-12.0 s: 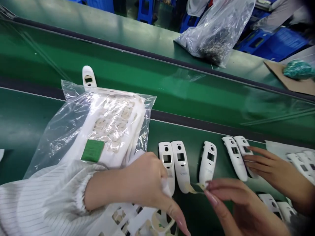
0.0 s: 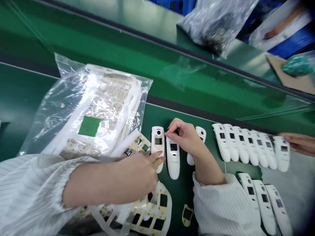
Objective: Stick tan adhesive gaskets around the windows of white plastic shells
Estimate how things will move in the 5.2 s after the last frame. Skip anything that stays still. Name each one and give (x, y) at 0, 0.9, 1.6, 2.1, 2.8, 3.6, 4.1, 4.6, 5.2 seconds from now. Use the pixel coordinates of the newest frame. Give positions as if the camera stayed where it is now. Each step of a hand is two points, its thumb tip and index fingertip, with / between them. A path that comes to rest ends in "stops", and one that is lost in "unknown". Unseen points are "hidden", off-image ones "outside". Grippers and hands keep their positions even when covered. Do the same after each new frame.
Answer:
white backing sheet of tan gaskets: (150, 211) (133, 230) outside (182, 217) (176, 165) (168, 182) (123, 175) stops
white plastic shell: (157, 148) (158, 157) hidden hidden hidden hidden hidden hidden hidden
tan adhesive gasket: hidden hidden hidden hidden hidden (198, 199) (185, 147) (174, 153) (172, 154)
left hand: (154, 184)/(147, 184) (132, 196)/(124, 196) (142, 207)/(110, 213) (183, 219)/(180, 217) (177, 162)/(176, 168) (176, 162)/(176, 160) (168, 192)/(176, 188) (168, 190)/(172, 184) (168, 184)/(172, 180)
right hand: (167, 133)/(171, 137) (151, 152)/(156, 143) (158, 225)/(161, 191) (181, 221)/(183, 208) (194, 171)/(193, 171) (204, 199)/(202, 197) (192, 141)/(191, 145) (176, 147)/(180, 154) (174, 152)/(179, 155)

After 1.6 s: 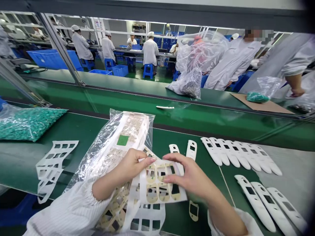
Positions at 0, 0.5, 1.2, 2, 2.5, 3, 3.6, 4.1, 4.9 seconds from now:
white backing sheet of tan gaskets: (161, 182) (175, 168) (173, 154) (172, 169) (142, 170) stops
white plastic shell: (174, 150) (174, 150) (174, 150) (174, 150) (174, 150) (171, 153) (172, 157) stops
tan adhesive gasket: hidden hidden hidden (187, 168) (180, 149) (174, 153) (173, 156) stops
left hand: (156, 158)/(141, 171) (174, 165)/(174, 166) (173, 150)/(173, 155) (173, 154)/(175, 156) (173, 179)/(180, 178) (173, 176)/(177, 178) (173, 174)/(177, 176) (172, 174)/(177, 176) (172, 180)/(177, 180)
right hand: (164, 173)/(164, 160) (175, 171)/(176, 167) (183, 155)/(180, 151) (192, 170)/(187, 164) (182, 144)/(184, 148) (174, 149)/(178, 155) (174, 154)/(178, 157) stops

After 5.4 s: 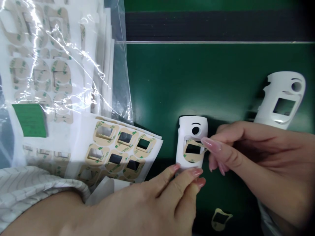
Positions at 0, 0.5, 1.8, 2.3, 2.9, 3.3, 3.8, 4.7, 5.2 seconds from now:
white backing sheet of tan gaskets: (108, 188) (108, 188) (108, 188) (108, 188) (108, 188) (108, 188) (108, 188) outside outside
left hand: (184, 212)/(196, 191) (184, 211)/(195, 190) (195, 214)/(198, 188) (197, 212)/(199, 187) (194, 221)/(199, 190) (192, 219)/(198, 190) (190, 225)/(195, 198) unknown
right hand: (201, 146)/(210, 153) (202, 146)/(209, 153) (203, 141)/(208, 145) (205, 140)/(207, 148) (209, 141)/(226, 115) (203, 150)/(212, 158) (228, 139)/(227, 133) unknown

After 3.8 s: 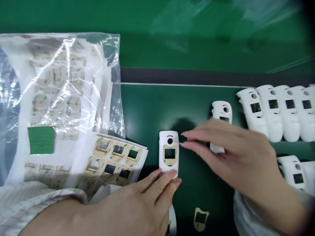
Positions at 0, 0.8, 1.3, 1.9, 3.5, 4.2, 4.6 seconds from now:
white backing sheet of tan gaskets: (170, 222) outside hidden hidden outside outside (180, 221)
white plastic shell: (221, 125) (221, 125) (221, 125) (221, 125) (221, 125) (181, 146) (157, 146)
tan adhesive gasket: hidden hidden hidden hidden hidden (209, 133) (198, 161)

